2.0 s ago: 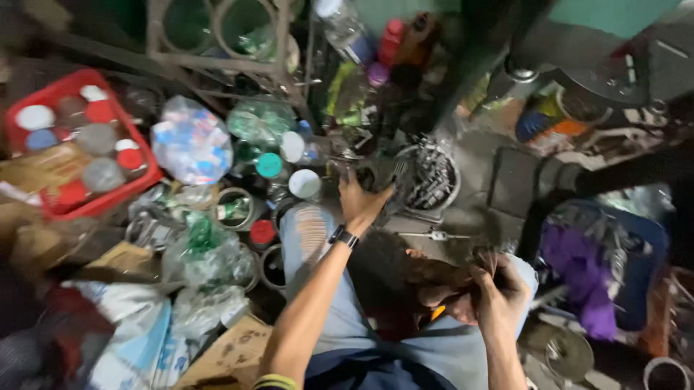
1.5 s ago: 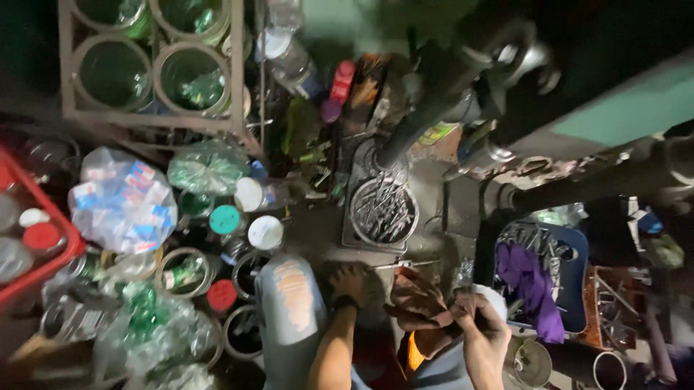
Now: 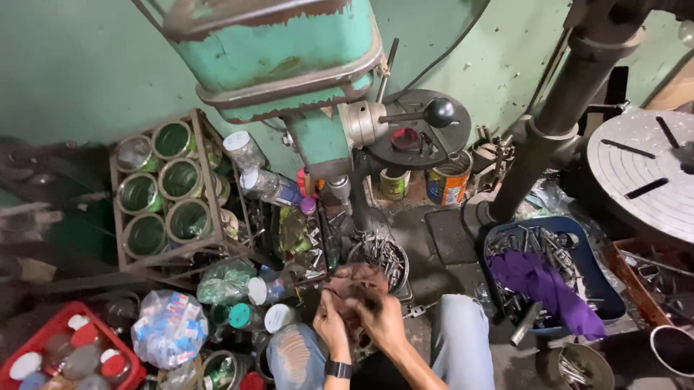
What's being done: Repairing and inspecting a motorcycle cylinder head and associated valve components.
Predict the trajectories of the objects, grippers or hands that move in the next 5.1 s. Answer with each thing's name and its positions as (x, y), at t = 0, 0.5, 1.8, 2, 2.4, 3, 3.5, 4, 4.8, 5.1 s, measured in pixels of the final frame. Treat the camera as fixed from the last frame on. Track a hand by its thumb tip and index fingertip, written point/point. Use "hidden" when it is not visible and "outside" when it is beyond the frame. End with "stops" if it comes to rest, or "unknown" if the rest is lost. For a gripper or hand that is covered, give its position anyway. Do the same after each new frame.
reddish-brown rag: (356, 290) (347, 292) (347, 336) (335, 322) (349, 362) (331, 343) (331, 347) (340, 343) (341, 329) (339, 330)
steel engine valve: hidden hidden (382, 339) (403, 307) (367, 344) (351, 346) (358, 349) (362, 344) (367, 347) (370, 332)
left hand: (327, 292)/(339, 294) (334, 287)/(334, 271) (328, 349)/(331, 338) (318, 344)/(320, 336) (342, 350)/(343, 346) (335, 351)/(337, 341) (340, 351)/(343, 346) (336, 348)/(341, 341) (330, 340)/(339, 327) (349, 333)/(360, 327)
right hand: (353, 303)/(354, 291) (338, 299)/(336, 291) (400, 336)/(398, 328) (411, 309)/(407, 303) (380, 335)/(377, 330) (376, 355)/(355, 346) (385, 354)/(365, 340) (392, 355)/(367, 336) (386, 349)/(372, 341) (390, 328)/(377, 319)

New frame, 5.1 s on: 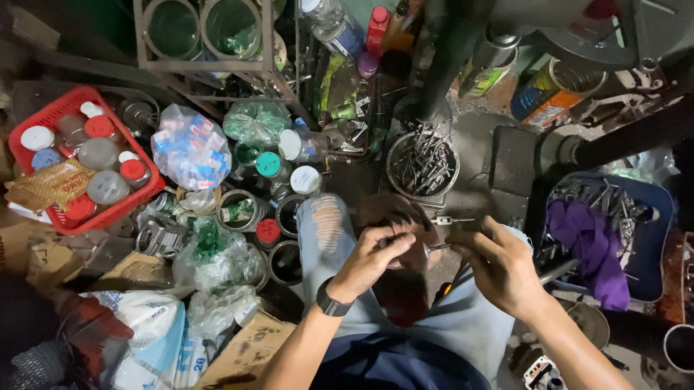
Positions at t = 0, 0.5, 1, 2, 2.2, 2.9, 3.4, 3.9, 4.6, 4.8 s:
reddish-brown rag: (397, 230) (417, 248) (413, 244) (391, 251) (389, 251) (380, 242) (395, 240) (405, 236) (415, 233) (418, 248)
steel engine valve: (438, 247) (434, 249) (429, 249) (400, 257) (396, 253) (412, 239) (486, 238) (452, 234) (442, 241) (439, 234)
left hand: (409, 238)/(421, 235) (409, 249)/(414, 243) (405, 243)/(414, 242) (366, 226)/(387, 228) (364, 227)/(382, 226) (343, 221)/(366, 217) (382, 230)/(382, 212) (387, 226)/(401, 222) (406, 232)/(416, 221) (415, 245)/(414, 252)
right hand: (463, 251)/(453, 237) (453, 260)/(442, 244) (456, 273)/(439, 244) (420, 274)/(427, 259) (419, 269)/(427, 258) (443, 265)/(448, 268) (509, 255)/(505, 262) (459, 250)/(464, 246) (453, 253)/(465, 224) (450, 256)/(440, 228)

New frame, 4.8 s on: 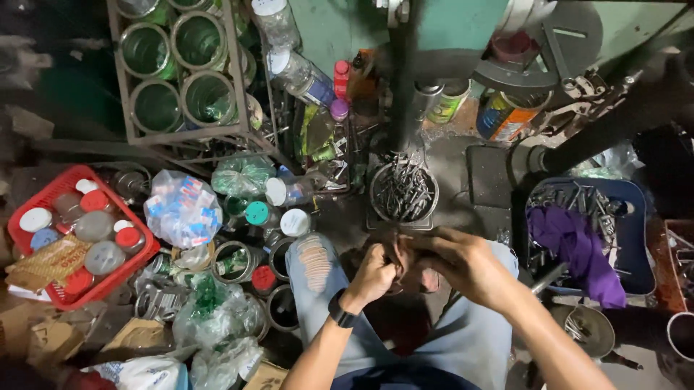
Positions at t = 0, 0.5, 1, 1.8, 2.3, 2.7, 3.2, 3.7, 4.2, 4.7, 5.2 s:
reddish-brown rag: (403, 263) (391, 226) (396, 258) (375, 236) (378, 260) (399, 246) (384, 262) (384, 258) (381, 258) (379, 247) (396, 245)
steel engine valve: hidden hidden hidden hidden hidden hidden (411, 251) (407, 252) (402, 252) (422, 262) (419, 257)
left hand: (400, 260)/(399, 267) (387, 250)/(389, 242) (392, 249)/(395, 239) (364, 242)/(371, 226) (365, 289)/(365, 274) (377, 249)/(383, 239) (380, 257)/(384, 235) (381, 259)/(379, 251) (379, 260)/(376, 256) (363, 245)/(371, 226) (361, 232)/(352, 222)
right hand: (426, 263)/(413, 238) (437, 249)/(424, 242) (407, 246)/(406, 243) (508, 108)/(513, 96) (506, 99)/(514, 92) (476, 189)/(476, 185) (424, 256)/(418, 245) (439, 271)/(419, 251) (436, 273)/(417, 253) (418, 270)/(416, 260) (431, 233)/(430, 230)

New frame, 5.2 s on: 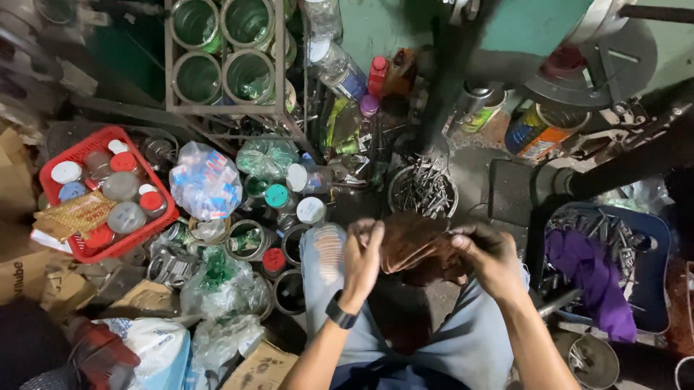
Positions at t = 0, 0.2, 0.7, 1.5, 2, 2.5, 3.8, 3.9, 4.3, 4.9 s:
reddish-brown rag: (418, 249) (430, 254) (423, 258) (407, 256) (409, 263) (405, 259) (396, 260) (396, 260) (395, 259) (396, 239)
steel engine valve: (442, 263) (441, 261) (438, 256) (430, 259) (429, 259) (422, 268) (406, 265) (406, 264) (406, 262) (419, 263)
left hand: (383, 232)/(374, 220) (428, 263)/(418, 233) (415, 247)/(422, 249) (414, 255)/(415, 249) (411, 255)/(412, 251) (404, 253)/(412, 255) (377, 243)/(389, 239) (376, 243)/(387, 239) (374, 243)/(385, 241) (395, 257)/(395, 247)
right hand: (455, 241)/(453, 238) (455, 234)/(454, 231) (460, 256)/(455, 243) (460, 277)/(450, 257) (463, 278)/(445, 257) (445, 279)/(431, 264) (427, 277)/(435, 268) (429, 274)/(437, 269) (428, 271)/(437, 270) (428, 278)/(442, 271)

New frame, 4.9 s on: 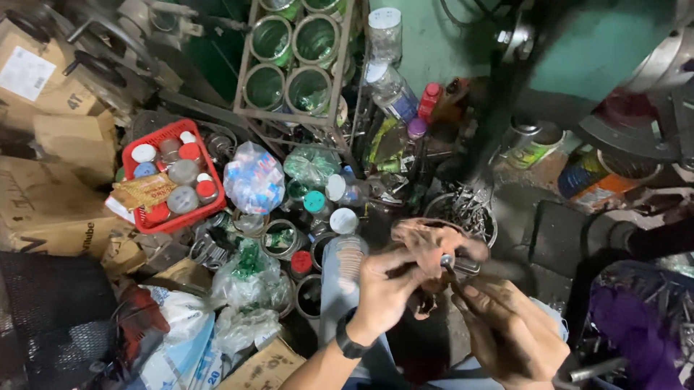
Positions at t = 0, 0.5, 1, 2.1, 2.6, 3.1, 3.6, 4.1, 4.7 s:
reddish-brown rag: (434, 251) (442, 265) (439, 262) (423, 264) (420, 259) (573, 283) outside (624, 329) (624, 329)
steel engine valve: (455, 277) (456, 288) (453, 273) (507, 236) hidden hidden hidden hidden hidden
left hand: (431, 269)/(432, 260) (433, 270)/(438, 261) (414, 268)/(422, 261) (415, 242)/(420, 243) (419, 254)/(418, 260) (618, 306)/(640, 294) (646, 296)/(658, 278) (459, 250)/(464, 241) (413, 272)/(406, 249)
right hand: (462, 294)/(478, 288) (482, 303)/(490, 305) (469, 287)/(480, 288) (517, 258)/(515, 247) (446, 263)/(441, 264) (551, 285)/(561, 274) (681, 367)/(689, 372) (643, 172)/(668, 170) (461, 300)/(454, 299)

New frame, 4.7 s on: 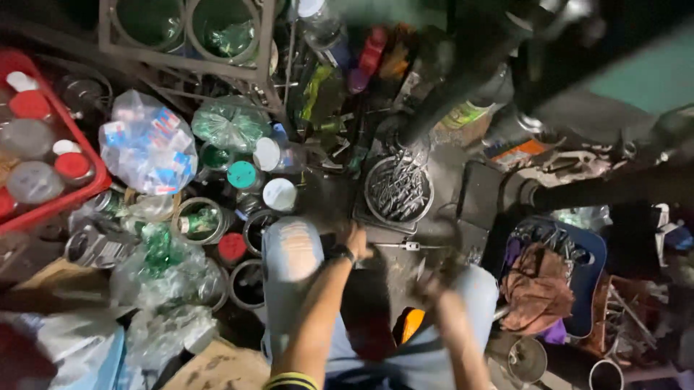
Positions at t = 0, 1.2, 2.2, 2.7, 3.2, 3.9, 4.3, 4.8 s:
finned motorcycle cylinder head: hidden (400, 259) (418, 287) (416, 302) (430, 279) (454, 289) (443, 286) (446, 294)
left hand: (366, 247)/(358, 224) (366, 246)/(361, 223) (386, 269)/(368, 232) (394, 287)/(375, 242) (396, 283)/(366, 218) (423, 306)/(387, 225) (412, 293)/(381, 225) (404, 286)/(382, 249)
right hand: (427, 280)/(418, 278) (470, 316)/(475, 311) (435, 314)/(430, 285) (419, 303)/(428, 254) (511, 322)/(485, 320) (454, 317)/(436, 324) (450, 321)/(457, 301) (426, 338)/(484, 286)

